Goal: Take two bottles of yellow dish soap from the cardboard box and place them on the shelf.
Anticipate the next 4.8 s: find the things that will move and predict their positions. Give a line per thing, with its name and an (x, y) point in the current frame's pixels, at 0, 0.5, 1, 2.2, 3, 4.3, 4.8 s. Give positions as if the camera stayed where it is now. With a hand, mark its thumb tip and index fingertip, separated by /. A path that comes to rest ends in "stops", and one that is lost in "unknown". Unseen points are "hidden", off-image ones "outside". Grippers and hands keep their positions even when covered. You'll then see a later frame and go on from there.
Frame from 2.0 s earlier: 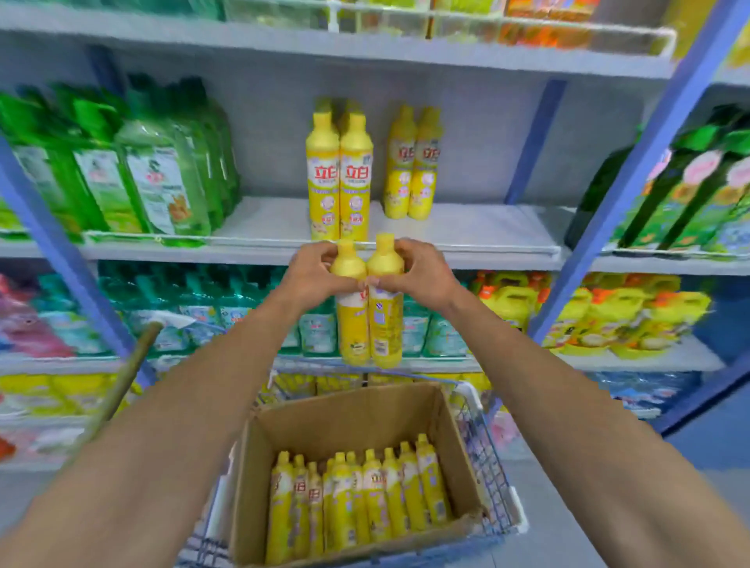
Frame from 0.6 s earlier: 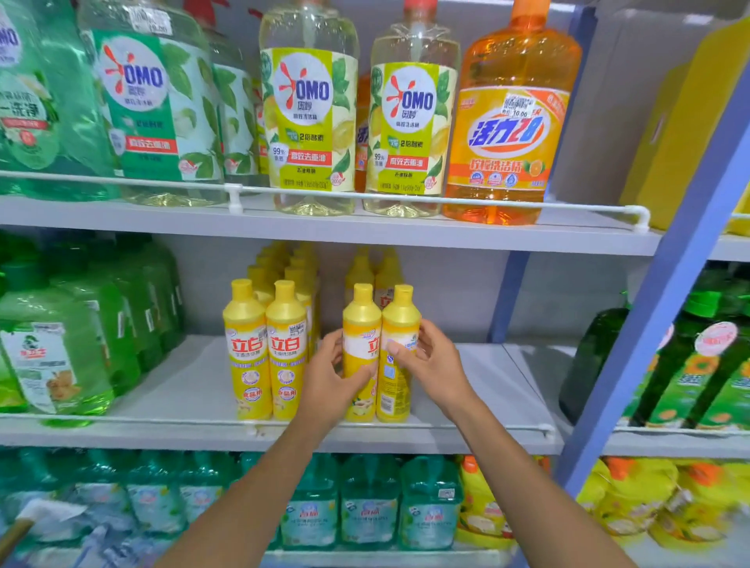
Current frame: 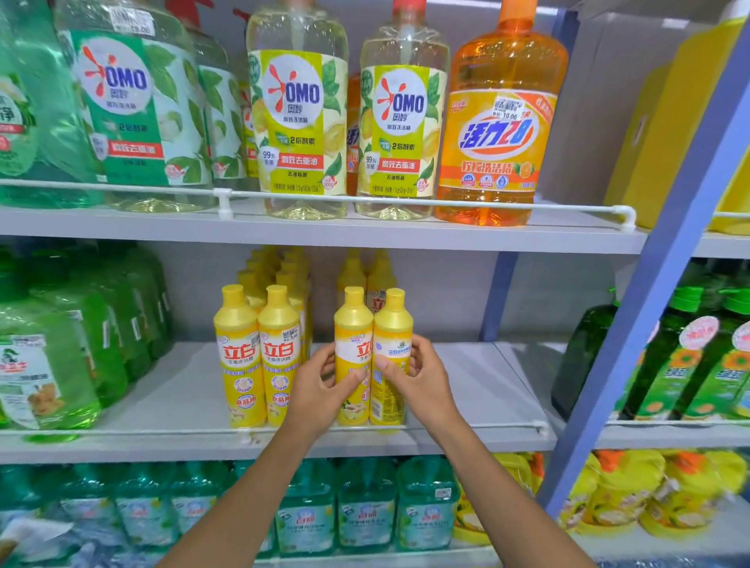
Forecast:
yellow dish soap bottle: (353, 357) (351, 357) (350, 357) (352, 357) (352, 341) (353, 328) (354, 324)
yellow dish soap bottle: (390, 358) (387, 358) (387, 359) (388, 356) (386, 341) (384, 328) (384, 325)
right hand: (378, 366)/(396, 340) (372, 368)/(397, 346) (379, 375)/(393, 344) (371, 376)/(395, 349) (372, 377)/(393, 362) (369, 361)/(389, 344) (382, 367)/(394, 351)

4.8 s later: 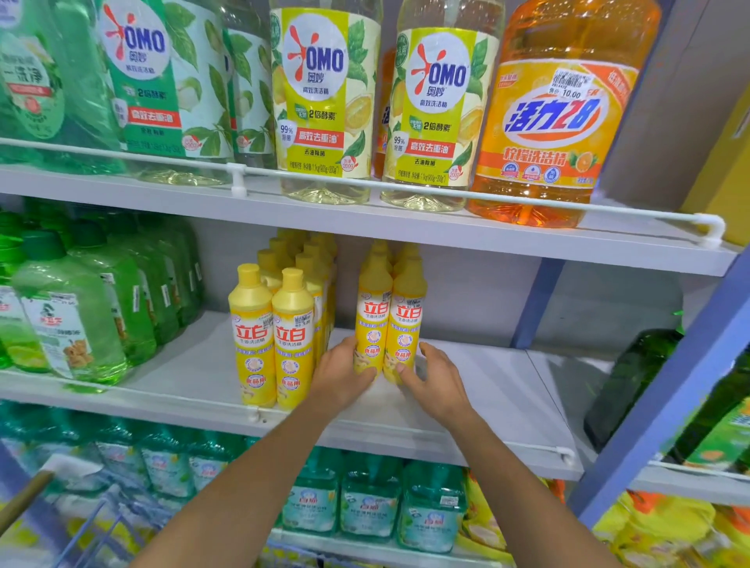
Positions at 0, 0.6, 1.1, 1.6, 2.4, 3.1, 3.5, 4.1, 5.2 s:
yellow dish soap bottle: hidden hidden outside outside outside outside (219, 547) (356, 362) (362, 353)
yellow dish soap bottle: hidden hidden outside outside outside outside (285, 552) (405, 366) (400, 357)
left hand: (377, 370)/(366, 349) (320, 535)/(317, 452) outside outside outside outside (267, 492)/(271, 432) (384, 322)/(372, 282) (370, 372)/(363, 335)
right hand: (397, 365)/(412, 349) (348, 508)/(385, 443) outside outside outside outside (312, 519)/(324, 461) (414, 337)/(422, 295) (402, 355)/(410, 332)

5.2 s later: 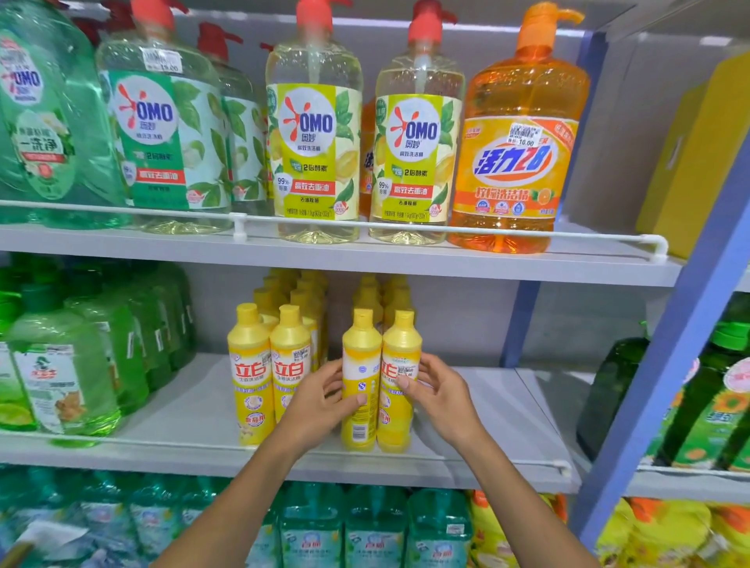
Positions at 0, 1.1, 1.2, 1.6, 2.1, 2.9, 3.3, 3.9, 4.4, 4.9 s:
yellow dish soap bottle: (361, 381) (368, 378) (369, 378) (367, 375) (365, 365) (365, 364) (363, 360) (373, 360) stops
yellow dish soap bottle: (397, 382) (405, 380) (405, 380) (403, 377) (399, 368) (399, 367) (397, 363) (406, 362) stops
left hand: (369, 399)/(360, 364) (385, 407)/(362, 372) (380, 412)/(362, 378) (384, 410)/(358, 383) (381, 402)/(356, 381) (377, 394)/(355, 374) (376, 394)/(356, 374) (351, 516)/(333, 457) outside outside
right hand: (399, 380)/(404, 357) (398, 403)/(413, 373) (396, 411)/(412, 379) (390, 407)/(409, 379) (385, 396)/(406, 374) (386, 391)/(405, 372) (387, 390)/(404, 373) (384, 472)/(403, 443) outside outside

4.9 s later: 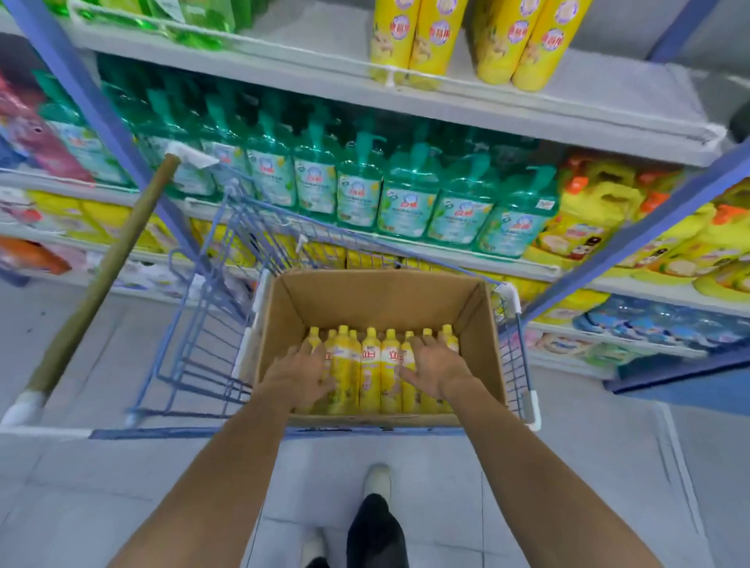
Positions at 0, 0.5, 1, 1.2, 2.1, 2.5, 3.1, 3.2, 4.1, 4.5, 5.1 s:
yellow dish soap bottle: (340, 371) (340, 371) (340, 371) (341, 368) (341, 365) (345, 359) (360, 327) (369, 305) outside outside outside
yellow dish soap bottle: (410, 374) (410, 374) (410, 374) (389, 371) (388, 373) (389, 365) (397, 350) (402, 319) outside outside outside
left hand: (337, 381)/(319, 352) (353, 356)/(337, 333) (354, 349)/(336, 334) (355, 348)/(337, 332) (357, 349)/(342, 338) (361, 347)/(345, 332) (376, 327)/(362, 309) (386, 310)/(376, 287) outside outside outside
right hand: (398, 367)/(414, 337) (420, 350)/(435, 337) (376, 343)/(387, 334) (368, 343)/(380, 335) (379, 347)/(378, 340) (383, 349)/(385, 327) (397, 334)/(398, 324) (405, 307)/(407, 295) outside outside outside

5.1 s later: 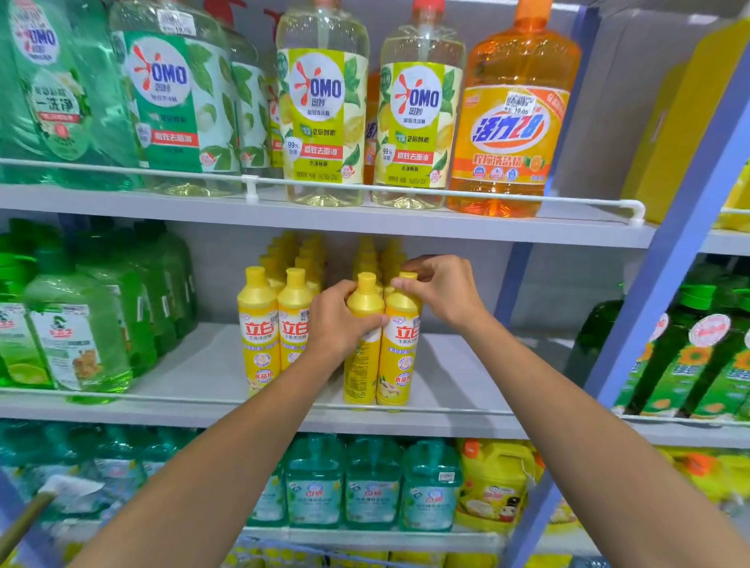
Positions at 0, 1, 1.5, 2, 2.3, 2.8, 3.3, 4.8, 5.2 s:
left hand: (389, 319)/(366, 294) (378, 351)/(365, 322) (383, 353)/(360, 328) (383, 356)/(357, 335) (371, 366)/(358, 336) (377, 367)/(356, 341) (382, 366)/(357, 345) (373, 378)/(354, 361) (326, 483)/(311, 405)
right hand: (392, 283)/(403, 270) (395, 334)/(414, 311) (394, 335)/(413, 313) (394, 362)/(408, 334) (394, 364)/(408, 339) (392, 363)/(414, 338) (392, 368)/(408, 344) (396, 364)/(423, 338) (377, 458)/(402, 404)

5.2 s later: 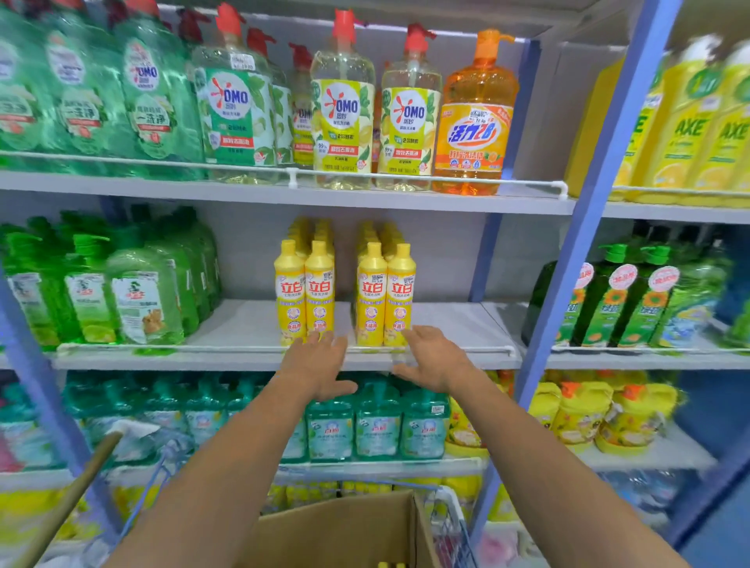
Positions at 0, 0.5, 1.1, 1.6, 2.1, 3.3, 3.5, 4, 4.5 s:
yellow dish soap bottle: hidden outside outside outside outside outside (310, 483) (359, 347) (454, 286)
yellow dish soap bottle: hidden outside outside outside outside (331, 559) (337, 479) (391, 347) (481, 283)
left hand: (353, 388)/(337, 340) (273, 562)/(258, 497) outside outside outside (310, 522)/(311, 520) (320, 436)/(320, 437) (373, 291)/(374, 298) (456, 241)/(458, 247)
right hand: (389, 371)/(404, 338) (320, 533)/(339, 479) outside/(361, 567) outside outside (330, 515)/(330, 515) (345, 433)/(343, 437) (399, 289)/(394, 293) (480, 237)/(474, 242)

